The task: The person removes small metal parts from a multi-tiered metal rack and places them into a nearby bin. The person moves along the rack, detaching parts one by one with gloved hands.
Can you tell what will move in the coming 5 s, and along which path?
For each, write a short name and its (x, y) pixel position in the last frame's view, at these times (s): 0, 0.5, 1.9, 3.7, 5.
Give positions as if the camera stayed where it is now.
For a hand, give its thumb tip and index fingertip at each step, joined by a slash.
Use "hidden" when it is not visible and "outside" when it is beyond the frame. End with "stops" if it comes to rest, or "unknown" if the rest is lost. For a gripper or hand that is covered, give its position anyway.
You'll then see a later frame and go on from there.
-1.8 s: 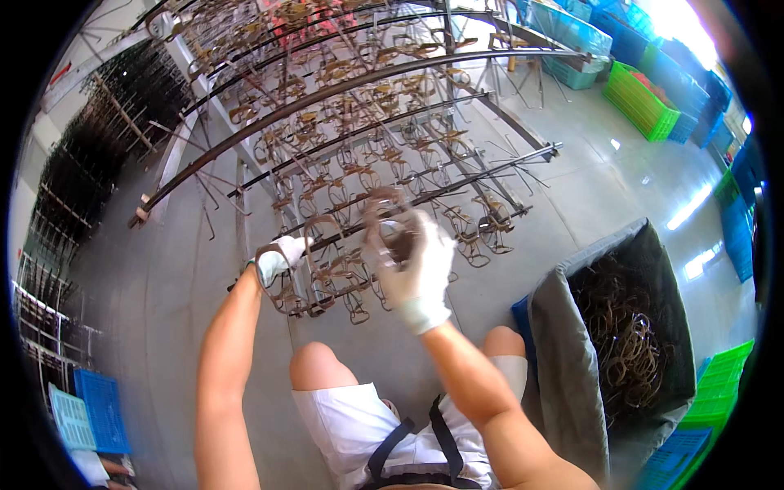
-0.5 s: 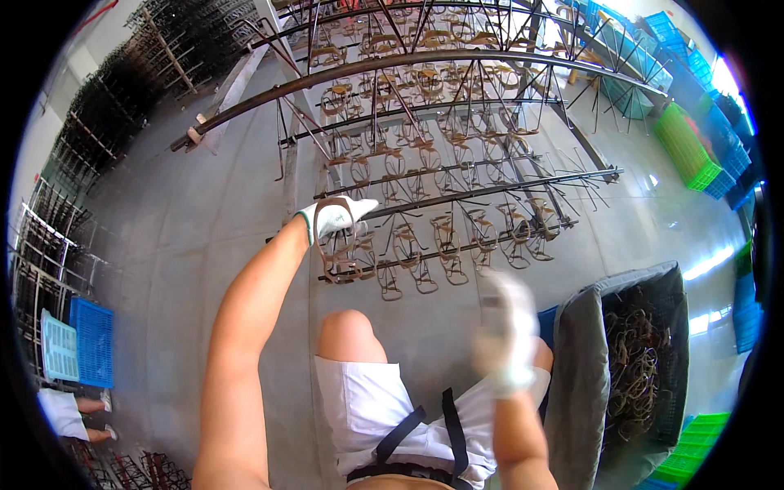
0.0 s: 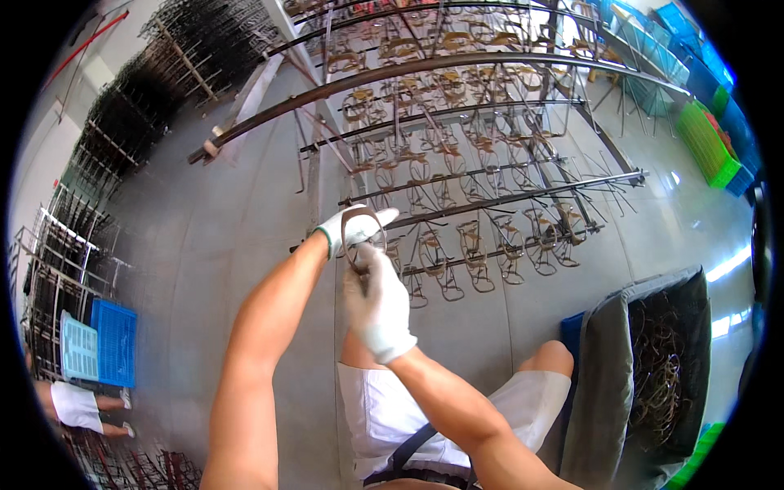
brown eyeglass frame: (363, 239) (677, 336) hidden hidden hidden
bunch of brown eyeglass frames: hidden hidden (541, 242) (429, 273) (447, 310)
black metal rod with hooks: (472, 258) (472, 258) (490, 251) (473, 255) (468, 237)
black metal rod with hooks: (475, 206) (529, 195) stops
left hand: (395, 212)/(368, 238) (351, 199)/(344, 211) (400, 275)/(408, 265) (400, 267)/(406, 270) (403, 256)/(389, 254)
right hand: (349, 269)/(361, 246) (651, 357)/(658, 350) (537, 257)/(560, 240) (421, 290)/(449, 266) (441, 334)/(461, 293)

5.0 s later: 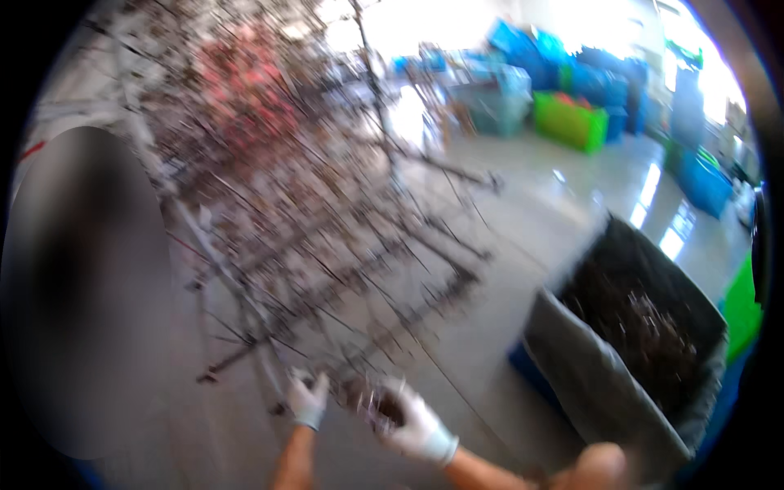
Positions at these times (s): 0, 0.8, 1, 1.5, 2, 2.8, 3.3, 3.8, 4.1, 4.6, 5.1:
bunch of brown eyeglass frames: hidden (488, 276) (480, 274) (463, 298) (461, 298) (422, 328) (393, 357) (359, 377) (375, 377) (322, 398) (357, 390)
black metal rod with hooks: (380, 337) (415, 330) (409, 337) (407, 340) (405, 344) (403, 345) (402, 342) (396, 348) (393, 349) stops
left hand: (323, 377)/(310, 380) (321, 384)/(317, 394) (319, 391)/(312, 402) (315, 394)/(308, 403) (318, 398)/(311, 404) (321, 393)/(314, 400) (323, 386)/(316, 394) (326, 381)/(322, 391) (330, 382)/(325, 394) (341, 394)/(338, 389) (328, 380)/(326, 393)
right hand: (379, 428)/(379, 384) (493, 306)/(515, 280) (482, 291)/(497, 266) (464, 323)/(472, 298) (460, 320)/(470, 292) (428, 342)/(444, 317) (399, 374)/(413, 344) (362, 397)/(379, 366) (377, 394)/(396, 365) (331, 415)/(340, 381) (362, 412)/(376, 377)

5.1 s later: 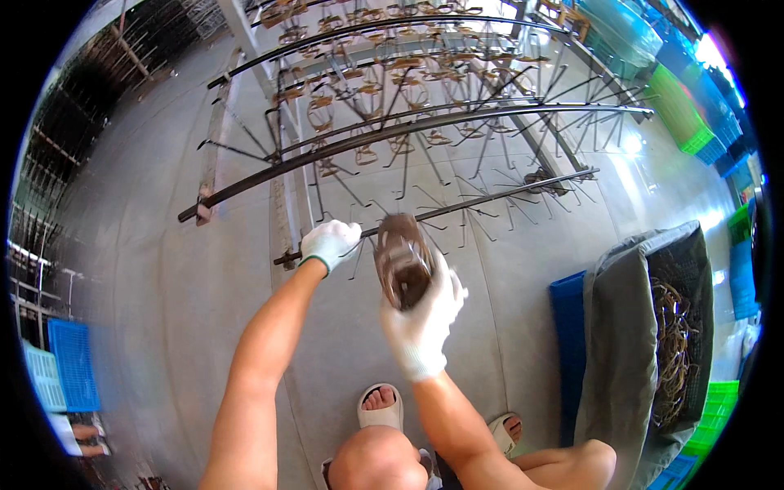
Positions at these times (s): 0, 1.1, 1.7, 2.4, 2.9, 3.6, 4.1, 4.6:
black metal rod with hooks: (439, 212) (448, 215) (491, 249) (506, 148) (583, 27) hidden hidden hidden
black metal rod with hooks: (404, 127) (404, 127) (404, 127) (447, 158) (464, 85) hidden hidden hidden
left hand: (352, 225)/(342, 240) (308, 257)/(319, 258) (258, 318)/(268, 305) (214, 221)/(224, 206) unknown
right hand: (394, 289)/(434, 249) (577, 177)/(564, 188) (607, 175)/(600, 179) (631, 103)/(626, 102) (706, 61)/(704, 58) unknown

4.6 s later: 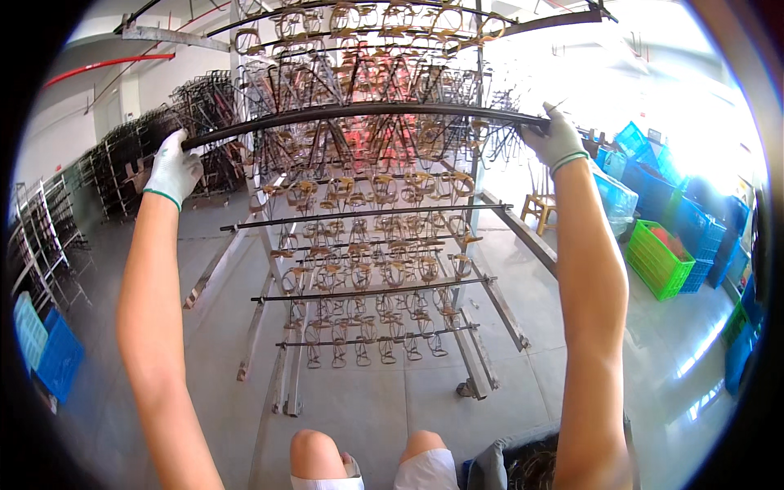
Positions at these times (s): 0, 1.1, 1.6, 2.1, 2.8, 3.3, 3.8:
bunch of brown eyeglass frames: hidden (481, 191) (420, 198) (389, 200) (352, 205) (312, 200) (244, 217)
black metal rod with hooks: (368, 113) (335, 83) stops
black metal rod with hooks: (368, 110) (335, 79) stops
black metal rod with hooks: (368, 108) (335, 78) stops
black metal rod with hooks: (368, 213) (340, 211) (352, 213) (340, 212) (332, 215) (324, 218) (325, 216)
left hand: (183, 129)/(186, 142) (273, 221)/(285, 218) (276, 233)/(285, 223) (277, 234)/(285, 225) (280, 234)/(289, 223) stops
right hand: (520, 128)/(531, 113) (467, 198)/(481, 184) (413, 207)/(436, 192) (383, 215)/(405, 192) (346, 215)/(365, 192) (308, 220)/(320, 188) (244, 239)/(255, 204)

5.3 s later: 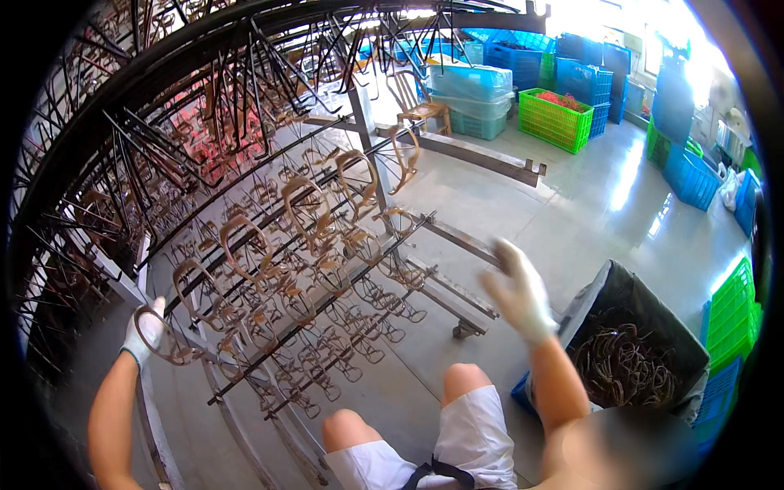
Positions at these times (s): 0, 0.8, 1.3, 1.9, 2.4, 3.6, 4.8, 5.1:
bunch of brown eyeglass frames: (402, 157) (359, 180) (410, 171) (312, 209) (322, 225) (271, 242) (255, 243) (257, 248)
black metal rod with hooks: (288, 208) (276, 220) (277, 223) (271, 230) (267, 233) (260, 241) (271, 227) (259, 223)
left hand: (160, 295)/(157, 314) (171, 307)/(164, 320) (168, 319)/(165, 316) (177, 302)/(173, 307) (177, 303)/(174, 306) (173, 298)/(171, 304) (173, 318)/(172, 309) (172, 303)/(167, 312)
right hand: (492, 273)/(510, 237) (352, 206)/(382, 169) (386, 178)/(413, 148) (316, 232)/(334, 190) (308, 247)/(340, 203) (267, 273)/(294, 218) (265, 271)/(270, 219) (275, 276)/(281, 217)

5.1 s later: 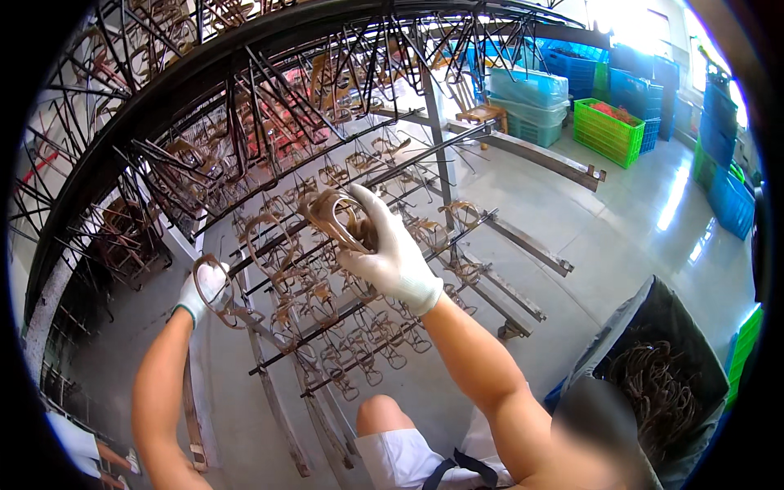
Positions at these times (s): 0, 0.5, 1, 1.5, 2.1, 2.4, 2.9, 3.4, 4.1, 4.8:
bunch of brown eyeglass frames: (337, 218) (664, 299) hidden hidden hidden hidden hidden hidden hidden hidden
bunch of brown eyeglass frames: (280, 253) (280, 253) (280, 253) (291, 233) (216, 283) (244, 278) (680, 327) hidden hidden hidden
bunch of brown eyeglass frames: hidden hidden hidden hidden hidden hidden hidden (464, 206) (461, 216) (467, 230)
black metal rod with hooks: (325, 202) (342, 189) (320, 214) (303, 228) (304, 229) (311, 228) (344, 195) (331, 206) stops
left hand: (227, 270)/(219, 278) (225, 254)/(229, 258) (239, 260)/(234, 266) (246, 269)/(243, 271) (247, 269)/(249, 265) (249, 261)/(246, 269) (222, 262)/(215, 290) (126, 326)/(127, 324) (294, 338)/(300, 331) (308, 343)/(306, 336)
right hand: (354, 247)/(363, 192) (643, 317)/(671, 295) (343, 297)/(352, 246) (306, 267)/(308, 231) (236, 314)/(227, 281) (267, 313)/(256, 284) (665, 342)/(674, 333) (468, 220)/(478, 198) (460, 228)/(463, 207) (459, 241)/(462, 225)

